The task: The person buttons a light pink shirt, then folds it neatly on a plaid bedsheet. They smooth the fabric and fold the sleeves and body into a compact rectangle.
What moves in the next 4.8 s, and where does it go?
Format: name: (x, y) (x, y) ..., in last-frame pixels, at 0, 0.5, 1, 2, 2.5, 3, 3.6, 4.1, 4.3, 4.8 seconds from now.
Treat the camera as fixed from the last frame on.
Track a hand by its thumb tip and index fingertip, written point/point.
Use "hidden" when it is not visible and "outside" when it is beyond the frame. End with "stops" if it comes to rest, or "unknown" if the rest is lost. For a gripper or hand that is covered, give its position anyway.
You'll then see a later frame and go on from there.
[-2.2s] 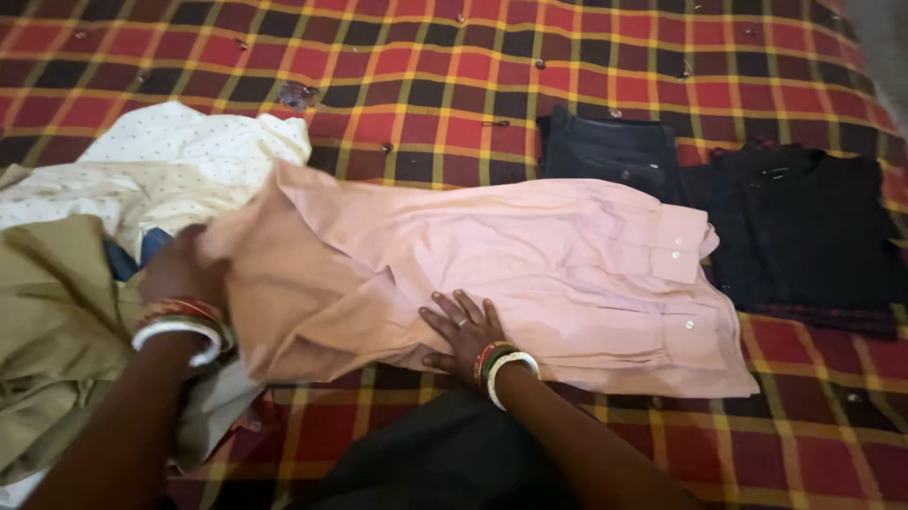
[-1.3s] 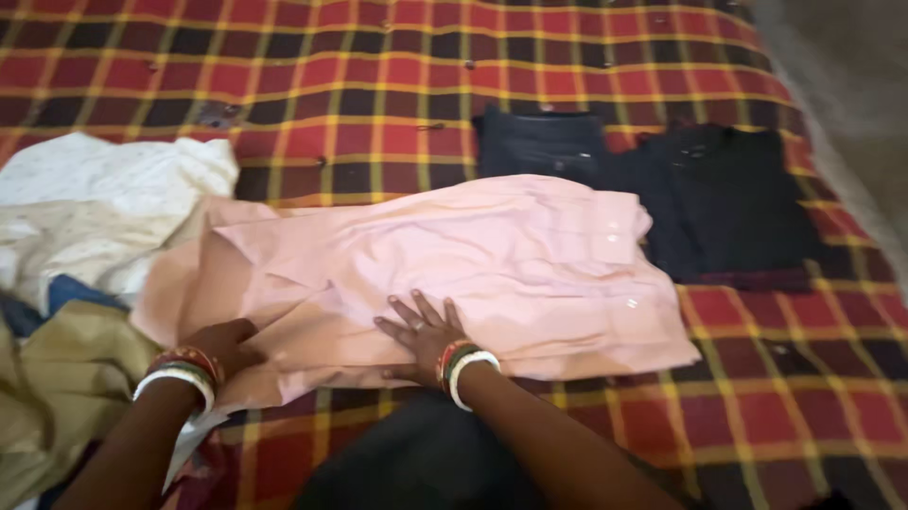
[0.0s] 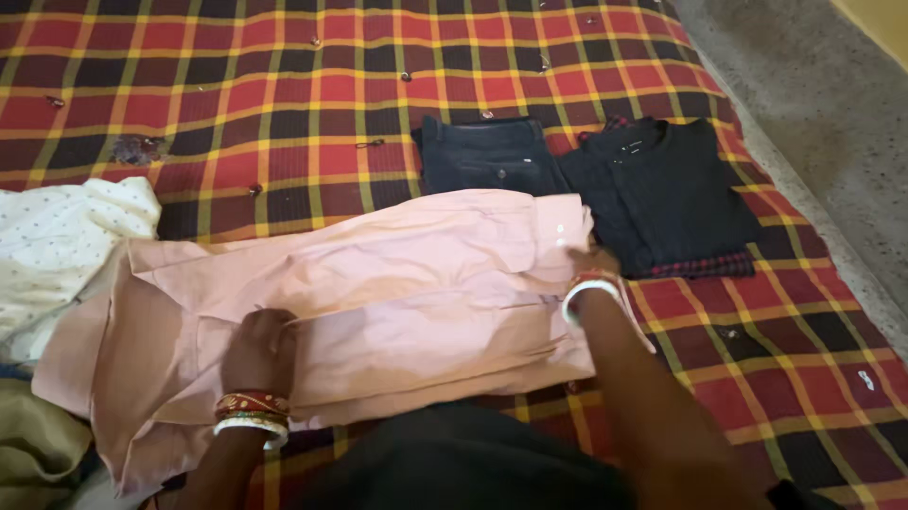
light pink button-up shirt: (348, 319) (354, 316) (351, 312) (392, 313) (346, 319) (359, 318) (310, 326) (297, 325) (303, 332) (302, 338)
left hand: (293, 326)/(289, 319) (298, 345)/(297, 341) (345, 348)/(334, 311) (238, 338)/(181, 312) (366, 357)/(347, 309) (360, 356)/(343, 310) (355, 308)/(336, 296) (322, 282)/(298, 262) (340, 280)/(326, 268) (350, 281)/(340, 282)
right hand: (573, 252)/(588, 248) (607, 225)/(620, 230) (574, 242)/(598, 228) (516, 293)/(526, 260) (584, 270)/(629, 270) (582, 250)/(606, 242) (442, 284)/(447, 263) (431, 327)/(447, 286) (426, 331)/(443, 292) (425, 336)/(441, 294)

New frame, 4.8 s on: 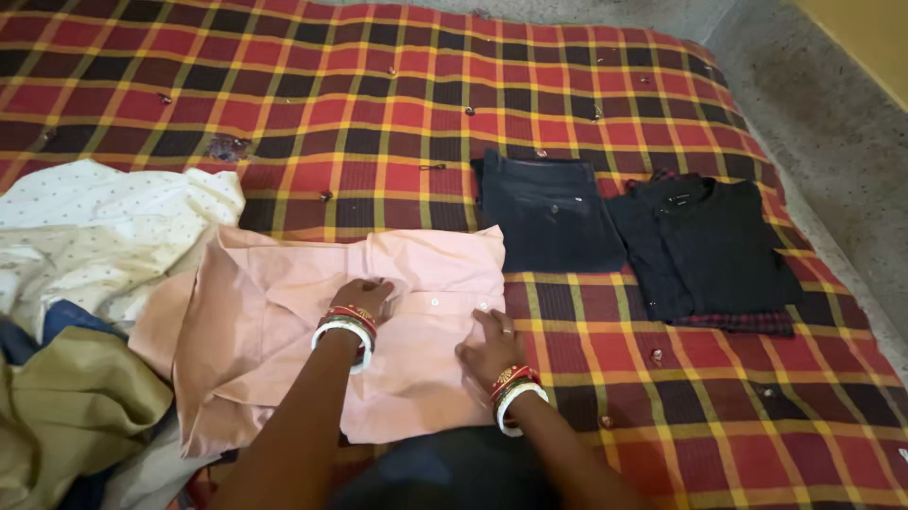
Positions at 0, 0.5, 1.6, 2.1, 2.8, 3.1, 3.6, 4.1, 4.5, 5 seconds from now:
light pink button-up shirt: (340, 337) (344, 337) (345, 333) (341, 341) (325, 345) (329, 330) (374, 328) (425, 327) (346, 329) (351, 322)
left hand: (391, 289)/(379, 288) (376, 306)/(351, 288) (369, 280)/(350, 281) (338, 296)/(350, 311) (342, 249)/(328, 245) (387, 330)/(364, 287) (420, 354)/(408, 306) (352, 341)/(341, 314) (251, 308)/(260, 313) (278, 309)/(266, 294)
right hand: (459, 349)/(478, 311) (460, 350)/(475, 312) (426, 325)/(425, 315) (404, 340)/(393, 286) (460, 334)/(476, 296) (473, 325)/(502, 298) (519, 292)/(542, 301) (532, 258)/(543, 253) (305, 312)/(314, 284) (410, 308)/(417, 289)

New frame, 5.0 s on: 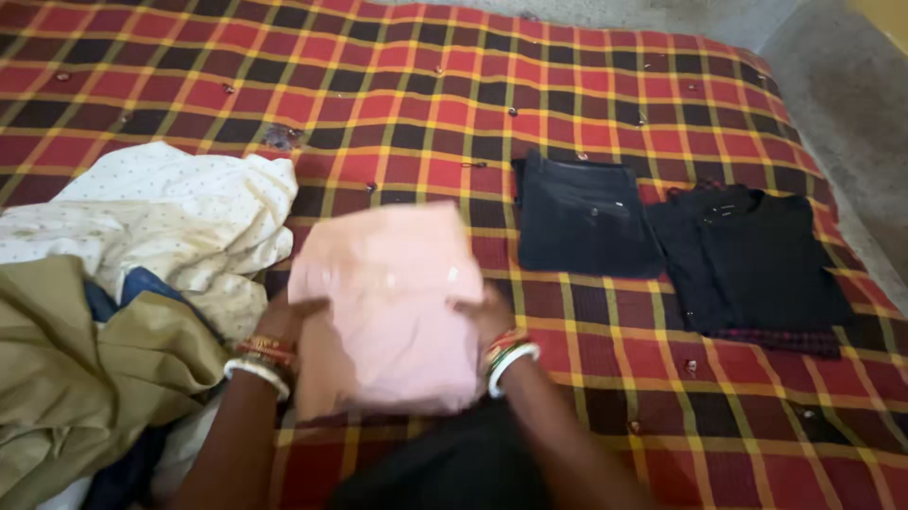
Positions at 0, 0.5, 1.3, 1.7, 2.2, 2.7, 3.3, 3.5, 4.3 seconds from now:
light pink button-up shirt: (387, 309) (384, 333) (402, 331) (397, 321) (397, 327) (400, 325) (383, 326) stops
left hand: (322, 293)/(311, 278) (306, 298)/(295, 284) (317, 308)/(295, 295) (295, 297)/(277, 298) (304, 301)/(296, 292) (377, 291)/(385, 274) (493, 361)/(492, 346) (483, 349)/(487, 341) (491, 396)/(498, 357)
right hand: (444, 298)/(451, 281) (444, 366)/(428, 346) (491, 304)/(500, 300) (487, 266)/(490, 259) (482, 298)/(489, 295) (511, 335)/(510, 330) (495, 354)/(488, 348) (486, 350)/(485, 356) (489, 313)/(494, 319)

